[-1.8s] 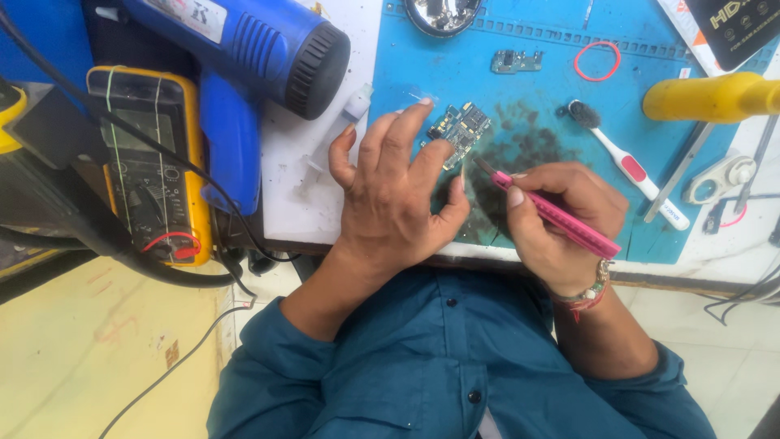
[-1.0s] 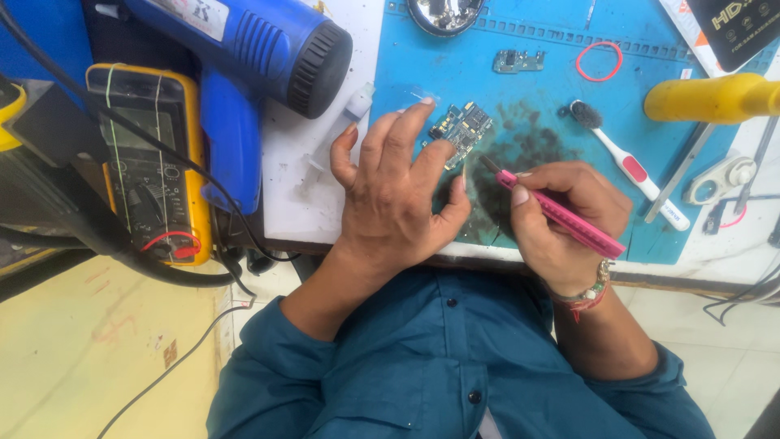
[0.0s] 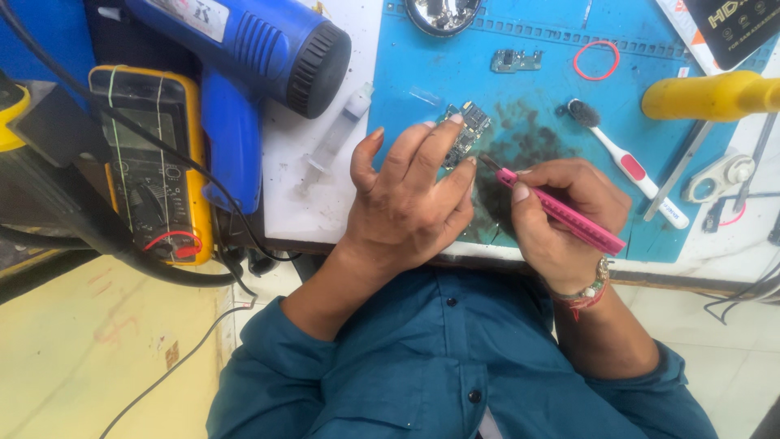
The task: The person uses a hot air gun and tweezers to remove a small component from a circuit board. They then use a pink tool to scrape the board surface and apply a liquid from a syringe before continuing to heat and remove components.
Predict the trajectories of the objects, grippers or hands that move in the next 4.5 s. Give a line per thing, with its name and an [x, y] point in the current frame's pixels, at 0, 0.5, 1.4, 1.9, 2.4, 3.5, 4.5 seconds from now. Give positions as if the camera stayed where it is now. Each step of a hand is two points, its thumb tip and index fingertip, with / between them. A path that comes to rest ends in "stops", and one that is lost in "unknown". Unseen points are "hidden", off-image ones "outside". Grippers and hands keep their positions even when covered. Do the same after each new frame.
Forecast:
pink utility knife: [556, 209] [556, 208] [577, 230] outside [768, 171] [754, 154] [754, 154]
metal tweezers: [678, 171] [678, 171] [678, 171] [678, 171] [704, 149] [601, 285] [563, 216]
black and yellow hot air gun with hose: [19, 152] [19, 152] [19, 152] [19, 152] [19, 152] outside [332, 222]
left hand: [464, 188]/[468, 163] [465, 188]/[469, 163] [468, 180]/[465, 160] [462, 209]/[445, 217] [95, 267]/[179, 215] [10, 274]/[74, 199] [428, 226]/[388, 203]
right hand: [521, 181]/[529, 180] [522, 181]/[529, 180] [562, 198]/[569, 191] [723, 172]/[774, 155] [707, 172]/[718, 162] [584, 262]/[594, 236] [529, 196]/[542, 179]

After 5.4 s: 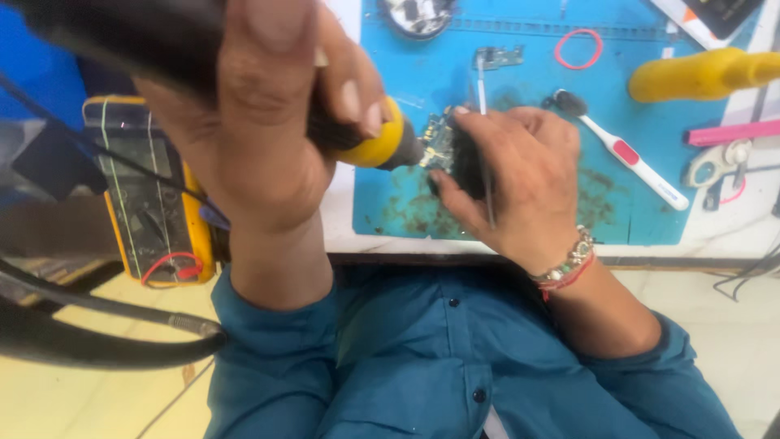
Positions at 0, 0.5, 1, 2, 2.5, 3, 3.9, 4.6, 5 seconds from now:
metal tweezers: [485, 146] [546, 210] [532, 216] [530, 216] [543, 198] [535, 197] [526, 193] stops
black and yellow hot air gun with hose: [262, 91] [311, 91] [329, 91] [329, 92] [344, 85] [368, 75] stops
large phone circuit board: [444, 139] [439, 168] stops
left hand: [281, 15]/[311, 46] [352, 33]/[371, 43] [392, 52]/[405, 62] [400, 62]/[413, 64] [366, 30]/[386, 31] [424, 36]/[435, 33] [417, 42]/[437, 72] [410, 45]/[435, 69] [411, 45]/[436, 72]
right hand: [440, 177]/[460, 111] [522, 194]/[529, 175] [500, 194]/[509, 177] [499, 193]/[507, 178] [510, 188]/[517, 175] [501, 186]/[502, 169] stops

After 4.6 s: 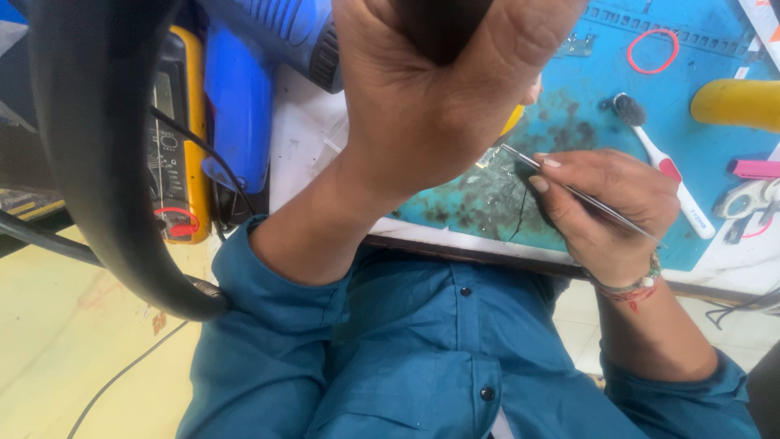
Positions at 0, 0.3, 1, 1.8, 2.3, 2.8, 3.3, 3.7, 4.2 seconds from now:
left hand: [551, 8]/[557, 41] [553, 7]/[557, 46] [552, 3]/[542, 58] stops

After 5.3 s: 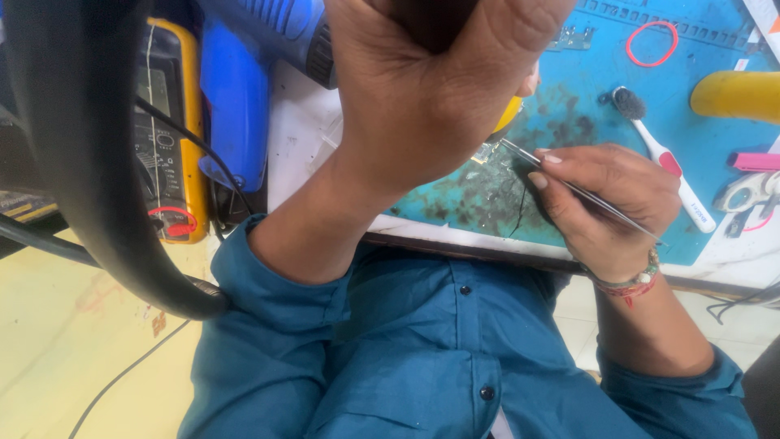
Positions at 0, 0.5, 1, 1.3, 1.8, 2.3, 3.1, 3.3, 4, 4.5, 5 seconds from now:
metal tweezers: [580, 190] [581, 189] [582, 190] [582, 190] [583, 190] [583, 190] [596, 177] [586, 175] [586, 185] [583, 174] [580, 164]
black and yellow hot air gun with hose: [448, 34] [450, 33] [451, 33] [451, 34] [454, 34] [453, 34] [433, 58] [270, 204] outside [29, 105] [29, 105]
large phone circuit board: [485, 151] [485, 151] [485, 151] [485, 151] [485, 151] [485, 151] [485, 151] [485, 151] [485, 151] [485, 151] [491, 99]
left hand: outside/[544, 38] outside/[535, 55] outside/[538, 55] outside/[536, 55] outside/[539, 57] outside/[537, 55] outside/[489, 45] [295, 162]/[321, 173] outside [198, 225]/[226, 186] [477, 152]/[466, 96]
right hand: [540, 172]/[548, 157] [541, 171]/[548, 156] [543, 171]/[548, 155] [543, 173]/[549, 155] [540, 172]/[548, 155] [544, 171]/[550, 155] [556, 159]/[568, 145] [545, 157]/[557, 147] [544, 169]/[556, 155] [542, 164]/[558, 141] [542, 152]/[552, 139]

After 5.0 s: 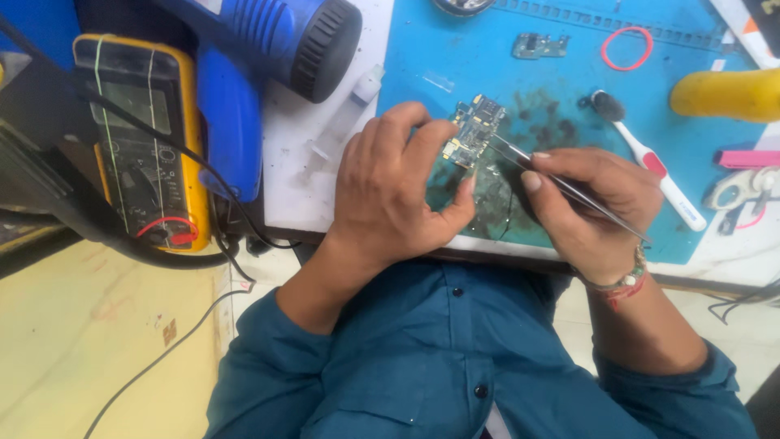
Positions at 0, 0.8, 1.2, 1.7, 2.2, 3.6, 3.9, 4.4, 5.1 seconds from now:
metal tweezers: [569, 189] [570, 190] [569, 191] [569, 191] [570, 194] [564, 195] [565, 195] [565, 198] [609, 151]
right hand: [532, 176]/[542, 164] [531, 176]/[539, 160] [531, 176]/[538, 158] [531, 177]/[538, 159] [532, 179]/[540, 166] [529, 182]/[534, 166] [529, 181]/[535, 165] [532, 182]/[538, 167] [588, 146]/[607, 123]

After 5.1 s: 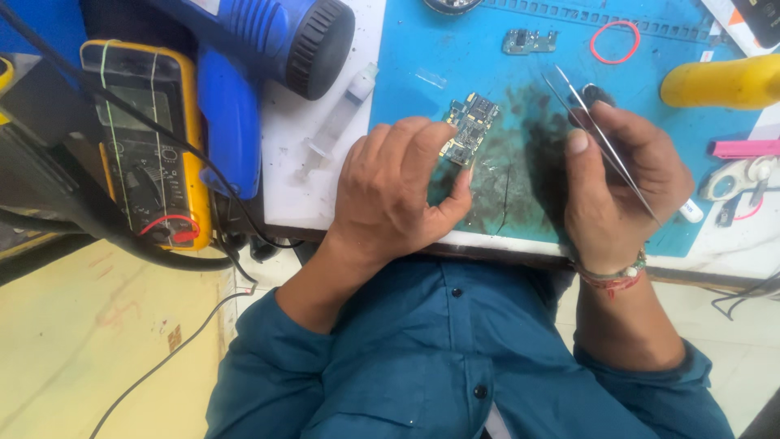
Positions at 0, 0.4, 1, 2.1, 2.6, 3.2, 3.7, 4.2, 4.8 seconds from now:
metal tweezers: [602, 141] [569, 139] [654, 127] [633, 132] [691, 148] [734, 176] [737, 184] [710, 197] [675, 198]
large phone circuit board: [469, 129] [469, 129] [472, 130] [477, 126] [468, 124] [456, 112] [477, 126] [484, 132] [484, 132]
small circuit board: [529, 41] [529, 41] [561, 48] [561, 45] [559, 54] stops
left hand: [460, 170]/[445, 126] [448, 162]/[435, 131] [427, 159]/[405, 120] [446, 167]/[437, 127] [458, 163]/[441, 111] [446, 156]/[433, 111] [449, 163]/[430, 121] [427, 161]/[426, 119] [407, 162]/[405, 131]
right hand: [581, 136]/[600, 113] [547, 127]/[564, 104] [639, 121]/[642, 92] [614, 119]/[623, 100] [687, 147]/[694, 123] [747, 207]/[742, 151] [769, 222]/[741, 161] [723, 202]/[711, 168] [669, 191]/[672, 168]

